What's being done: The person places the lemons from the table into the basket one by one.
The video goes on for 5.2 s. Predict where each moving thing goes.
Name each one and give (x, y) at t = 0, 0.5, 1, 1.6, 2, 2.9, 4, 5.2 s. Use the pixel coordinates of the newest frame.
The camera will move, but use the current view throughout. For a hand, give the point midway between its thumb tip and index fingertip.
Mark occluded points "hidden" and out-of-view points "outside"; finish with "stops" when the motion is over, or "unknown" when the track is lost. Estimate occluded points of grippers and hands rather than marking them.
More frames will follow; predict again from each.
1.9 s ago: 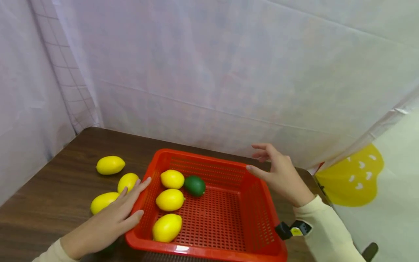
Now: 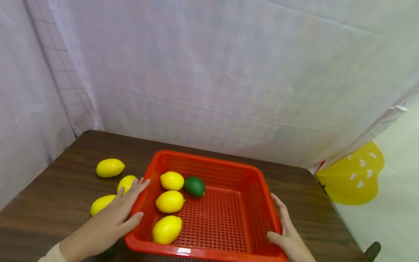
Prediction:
green lemon: hidden (104, 240) (104, 240) (101, 244) (91, 239) (110, 195) (146, 179) (175, 177)
left hand: (157, 193) (146, 197) (115, 239) (116, 242) (108, 237) (122, 198) (156, 181) (182, 179)

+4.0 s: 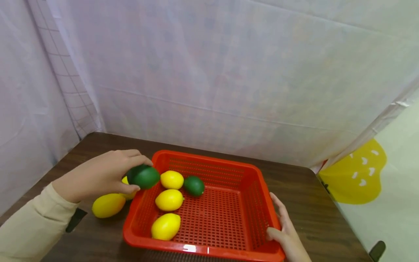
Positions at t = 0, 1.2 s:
green lemon: (143, 177) (171, 175)
left hand: (154, 179) (180, 177)

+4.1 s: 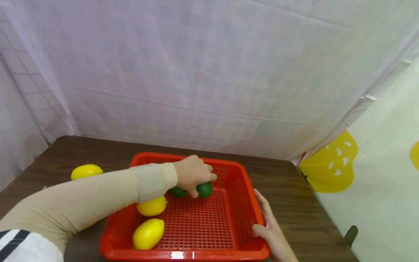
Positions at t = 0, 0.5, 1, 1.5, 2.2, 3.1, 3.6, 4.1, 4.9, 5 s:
green lemon: (202, 188) (205, 187) (211, 187) (217, 189) stops
left hand: (211, 189) (215, 186) (221, 186) (226, 187) (228, 188) (229, 188) (224, 194) (214, 198) (192, 198) (190, 197)

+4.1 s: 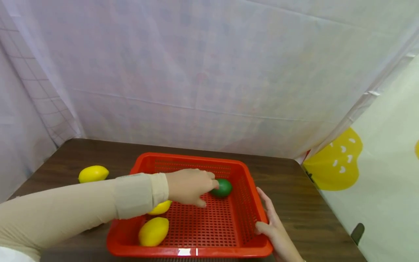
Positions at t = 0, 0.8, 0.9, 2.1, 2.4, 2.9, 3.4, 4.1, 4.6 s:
left hand: (219, 197) (197, 197) (196, 196) (161, 197) (151, 194) (139, 191) (118, 197) (105, 214) (103, 216)

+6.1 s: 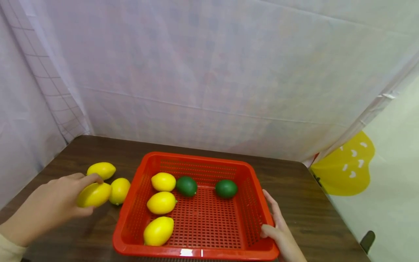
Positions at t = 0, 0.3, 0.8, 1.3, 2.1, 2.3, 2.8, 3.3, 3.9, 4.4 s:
yellow lemon: (94, 195) (95, 190) (105, 186) (114, 186) (128, 181) (132, 179) (147, 172) (156, 168) (167, 168) (177, 165)
left hand: (108, 194) (108, 190) (119, 185) (129, 185) (141, 181) (145, 179) (157, 172) (166, 169) (179, 169) (188, 168)

